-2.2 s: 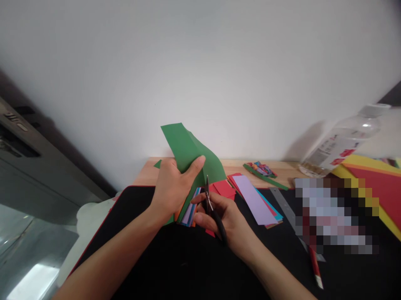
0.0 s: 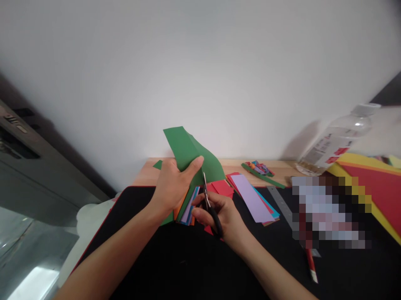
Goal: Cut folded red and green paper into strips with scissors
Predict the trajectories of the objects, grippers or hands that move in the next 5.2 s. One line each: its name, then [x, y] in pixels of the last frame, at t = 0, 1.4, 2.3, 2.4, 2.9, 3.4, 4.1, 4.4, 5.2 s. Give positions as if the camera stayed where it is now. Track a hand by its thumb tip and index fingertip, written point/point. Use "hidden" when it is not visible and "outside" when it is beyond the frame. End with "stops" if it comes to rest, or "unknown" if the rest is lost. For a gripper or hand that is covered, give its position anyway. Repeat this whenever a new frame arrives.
black-handled scissors: [209, 204] [212, 209] [209, 212] stops
left hand: [202, 160]/[201, 167] [206, 162]/[203, 161] [205, 163]/[199, 164] [205, 162]/[199, 164] [205, 163]/[200, 164] [206, 166]/[199, 165] stops
right hand: [188, 216]/[194, 209] [192, 216]/[194, 204] [188, 222]/[192, 207] [188, 220]/[192, 207] [189, 215]/[192, 208] [189, 214]/[192, 209] [188, 216]/[191, 207] [188, 215]/[192, 209] [186, 219]/[196, 217]

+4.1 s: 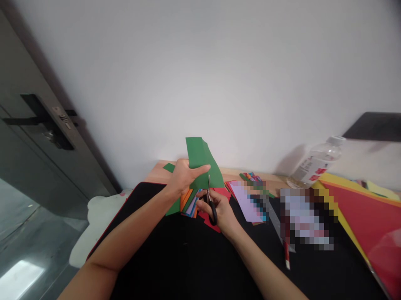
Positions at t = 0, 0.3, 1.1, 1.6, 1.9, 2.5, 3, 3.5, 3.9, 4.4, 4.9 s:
narrow creased green paper: [202, 162] [201, 162] [202, 163] [200, 162] [201, 168] [202, 170] [202, 170] [203, 170] [202, 171] [204, 173] [204, 174]
left hand: [214, 167]/[208, 168] [214, 167]/[208, 168] [213, 167]/[208, 168] [207, 163]/[204, 163] [206, 161]/[200, 162] [208, 163]/[204, 164] [208, 163]/[204, 163] [209, 162]/[204, 164] [208, 163]/[204, 164] [211, 167]/[207, 167] [211, 167]/[206, 168]
right hand: [195, 202]/[197, 198] [195, 201]/[198, 200] [195, 203]/[200, 206] [194, 204]/[199, 206] [192, 208]/[198, 206] [193, 207]/[206, 209] [193, 206]/[203, 209] [192, 207]/[201, 209] [192, 206]/[201, 210] [192, 206]/[202, 209] [193, 203]/[206, 211]

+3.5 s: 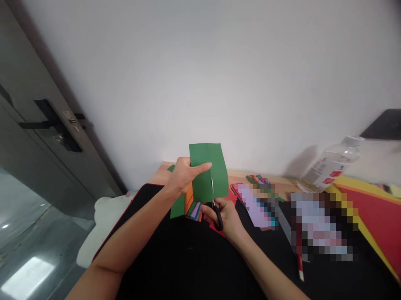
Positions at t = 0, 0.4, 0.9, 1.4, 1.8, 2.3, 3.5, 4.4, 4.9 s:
right hand: [197, 210]/[207, 212] [197, 210]/[206, 214] [197, 210]/[207, 213] [198, 207]/[211, 215] [198, 205]/[208, 213] [198, 207]/[209, 215] [201, 211]/[201, 189] [199, 213]/[202, 202] [198, 213]/[204, 205]

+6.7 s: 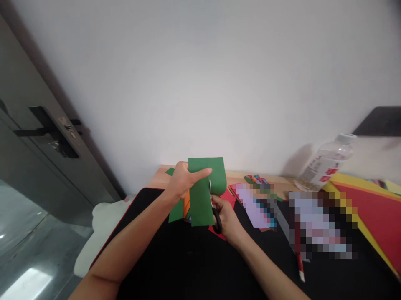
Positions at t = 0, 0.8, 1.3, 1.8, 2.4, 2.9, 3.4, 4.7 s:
narrow creased green paper: [202, 187] [203, 188] [203, 188] [202, 189] [204, 198] [204, 198] [204, 198] [206, 204]
left hand: [213, 170]/[206, 173] [215, 172]/[206, 176] [214, 171]/[207, 176] [210, 168]/[205, 174] [215, 172]/[205, 179] [214, 171]/[204, 179] [213, 171]/[202, 179] [215, 172]/[206, 184]

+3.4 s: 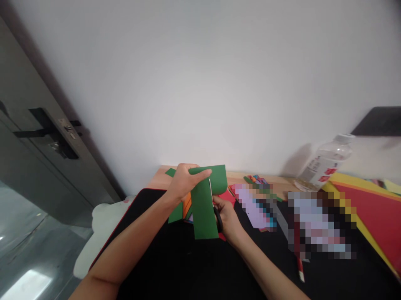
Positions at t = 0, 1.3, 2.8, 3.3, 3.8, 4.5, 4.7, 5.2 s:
black-handled scissors: [215, 208] [218, 208] [219, 206] [219, 205] [219, 204] [218, 197] stops
narrow creased green paper: [204, 198] [208, 205] [210, 208] [210, 208] [210, 207] [211, 210] stops
left hand: [213, 172]/[202, 180] [215, 173]/[206, 184] [216, 174]/[207, 188] [216, 173]/[205, 188] [215, 172]/[200, 185] stops
right hand: [198, 216]/[200, 205] [200, 211]/[201, 203] [202, 210]/[203, 204] [202, 210]/[204, 205] stops

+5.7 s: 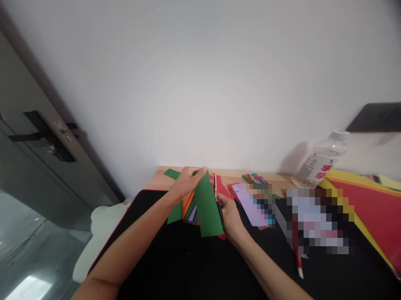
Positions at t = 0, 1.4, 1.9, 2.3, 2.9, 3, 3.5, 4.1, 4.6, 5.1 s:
black-handled scissors: [217, 197] [216, 203] [219, 201] [228, 197] [241, 192] [242, 193] [235, 191] [246, 192] [236, 202] [236, 192]
wide multi-fold green paper sheet: [175, 213] [175, 213] [172, 197] [199, 186] [220, 177] [222, 175] [211, 180] [216, 174] [209, 176] [215, 177]
right hand: [203, 203]/[205, 202] [203, 198]/[208, 199] [205, 196]/[208, 194] unknown

